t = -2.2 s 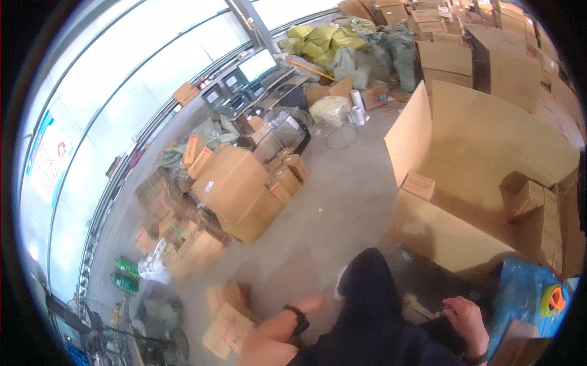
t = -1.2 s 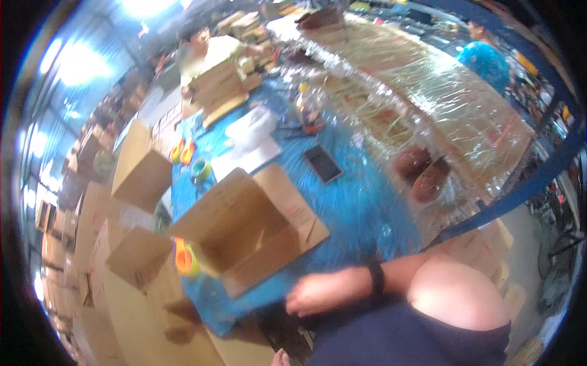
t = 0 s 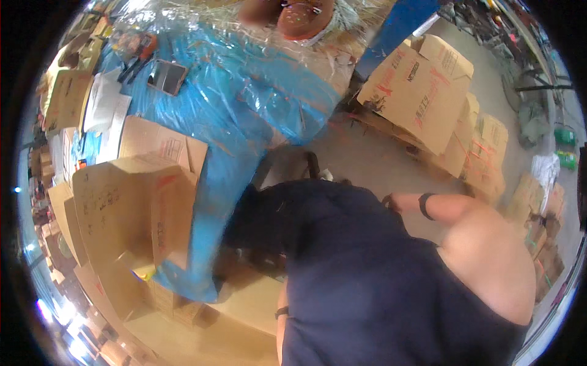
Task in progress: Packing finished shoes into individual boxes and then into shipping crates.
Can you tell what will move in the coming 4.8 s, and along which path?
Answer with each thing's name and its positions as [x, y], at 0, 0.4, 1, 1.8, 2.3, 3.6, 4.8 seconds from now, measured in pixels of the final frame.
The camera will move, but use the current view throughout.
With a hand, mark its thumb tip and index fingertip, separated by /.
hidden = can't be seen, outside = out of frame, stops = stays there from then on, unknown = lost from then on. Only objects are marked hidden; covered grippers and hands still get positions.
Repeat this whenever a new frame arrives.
brown cardboard shoe box: [133, 209] [133, 209] [146, 211] [125, 155] stops
cardboard box of label rolls: [502, 326] [502, 326] [502, 326] [502, 326] [502, 326] [502, 326] outside
left hand: [312, 321]/[310, 317] [301, 270]/[298, 265] [191, 230]/[174, 225] [320, 284]/[319, 284] [356, 270]/[356, 267] [497, 298]/[501, 295] [500, 348]/[501, 348]
right hand: [391, 213]/[381, 209] [350, 182]/[342, 180] [218, 212]/[200, 214] [170, 233]/[165, 236] [284, 276]/[284, 279] [363, 358]/[358, 356] [425, 357]/[420, 354]

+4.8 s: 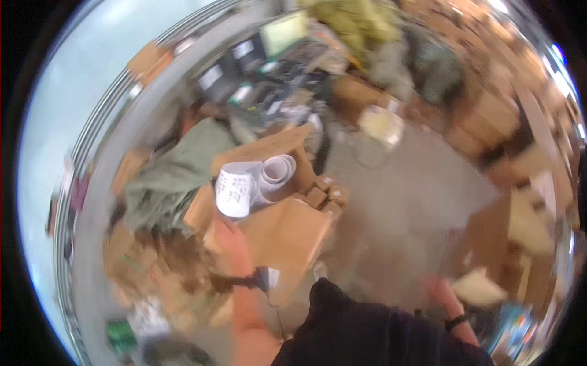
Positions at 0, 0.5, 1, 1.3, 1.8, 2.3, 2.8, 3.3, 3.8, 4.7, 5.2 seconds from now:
cardboard box of label rolls: [261, 174] [484, 322] outside outside [508, 351] [538, 313] [534, 325] [527, 328] stops
left hand: [223, 211]/[214, 202] [487, 304]/[480, 299] [499, 347]/[500, 345] [502, 355]/[502, 351] [521, 326]/[517, 324] [535, 300]/[537, 294] [529, 317]/[532, 309] [515, 328]/[521, 319] [502, 341]/[500, 341] [463, 331]/[457, 329] [498, 351]/[497, 352]
right hand: [424, 286]/[424, 284] [477, 352]/[492, 345] [485, 365]/outside [498, 363]/[498, 364] [507, 358]/[515, 357] outside outside outside outside outside outside

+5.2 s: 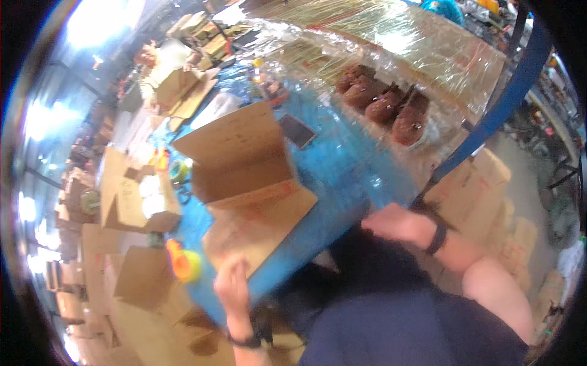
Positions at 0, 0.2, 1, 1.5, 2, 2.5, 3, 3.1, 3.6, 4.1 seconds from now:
brown cardboard shoe box: [238, 160] [238, 160] [242, 209] [228, 218] [218, 225] [218, 225] [218, 225] [218, 225] [244, 240] [271, 242]
pair of brown shoes with orange soles: [399, 113] [399, 113] [411, 110] [369, 162] [333, 185] [323, 195] [278, 132] [229, 224] [263, 244] hidden
left hand: [243, 263]/[245, 258] [237, 212]/[229, 197] [268, 239]/[264, 235] [267, 236]/[262, 225] [294, 245]/[311, 228] [285, 252]/[298, 236] [248, 234]/[244, 218] [265, 242]/[264, 226] [222, 276]/[215, 265] [231, 274]/[229, 270]
right hand: [374, 234]/[371, 230] [357, 229]/[354, 223] [397, 99]/[413, 91] [398, 140]/[373, 141] [347, 190]/[313, 208] [336, 198]/[318, 193] [271, 186]/[264, 175] [251, 206]/[244, 199] [282, 203]/[273, 185] [290, 189]/[281, 181]

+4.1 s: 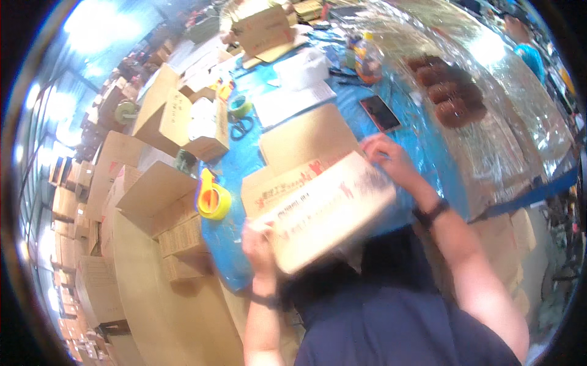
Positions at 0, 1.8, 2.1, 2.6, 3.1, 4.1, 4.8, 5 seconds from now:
brown cardboard shoe box: [323, 210] [310, 191] [312, 186] [323, 194] [278, 192] [255, 311] [249, 316] [250, 316]
left hand: [266, 228]/[265, 224] [271, 224]/[250, 212] [277, 210]/[274, 201] [293, 221]/[274, 202] [237, 271]/[246, 243] [265, 339]/[262, 324] [263, 344]/[257, 329] [263, 344]/[259, 328]
right hand: [364, 167]/[359, 155] [332, 224]/[315, 207] [329, 227]/[313, 208] [376, 168]/[372, 157] [347, 185]/[332, 180] [289, 319]/[259, 284] [285, 318]/[257, 283] [285, 315]/[258, 282]

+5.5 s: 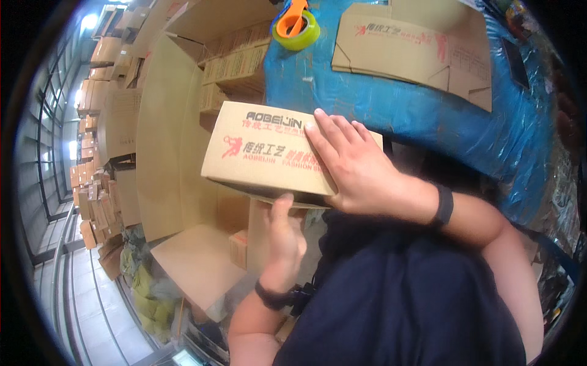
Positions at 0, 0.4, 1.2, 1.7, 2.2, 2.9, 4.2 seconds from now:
brown cardboard shoe box: [284, 154] [300, 103] [195, 116] [233, 99] hidden hidden hidden
brown cardboard shoe box: [413, 50] [413, 50] [413, 50] [413, 50] [418, 35] [427, 45] [460, 71]
left hand: [284, 193]/[281, 177] [290, 138]/[298, 120] [210, 148]/[156, 124] [250, 87]/[223, 83] [368, 73]/[368, 45] [293, 41]/[267, 1] [387, 49]/outside
right hand: [327, 185]/[314, 126] [322, 168]/[311, 104] [360, 113]/[338, 72] [455, 123]/[451, 113] [471, 104]/[470, 70] [505, 75]/[502, 66] [491, 78]/[497, 42]

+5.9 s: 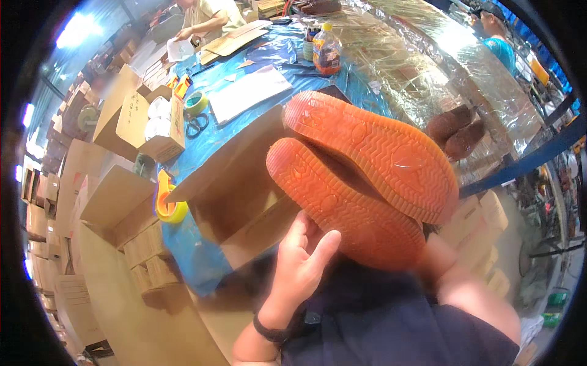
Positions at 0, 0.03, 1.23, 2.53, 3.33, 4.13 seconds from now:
brown cardboard shoe box: [248, 192] [248, 192] [241, 197] [250, 185] [118, 323] [134, 298]
pair of brown shoes with orange soles: [362, 178] [362, 179] [247, 202] hidden hidden hidden
left hand: [336, 233]/[324, 198] [335, 233]/[322, 197] [204, 220]/[198, 205] [239, 236]/[236, 202] [134, 333]/[101, 336] [154, 281]/[135, 279]
right hand: [337, 150]/[301, 158] [336, 151]/[299, 160] [281, 173]/[273, 153] [310, 180]/[289, 162] [289, 204]/[267, 184] [295, 209]/[279, 185]

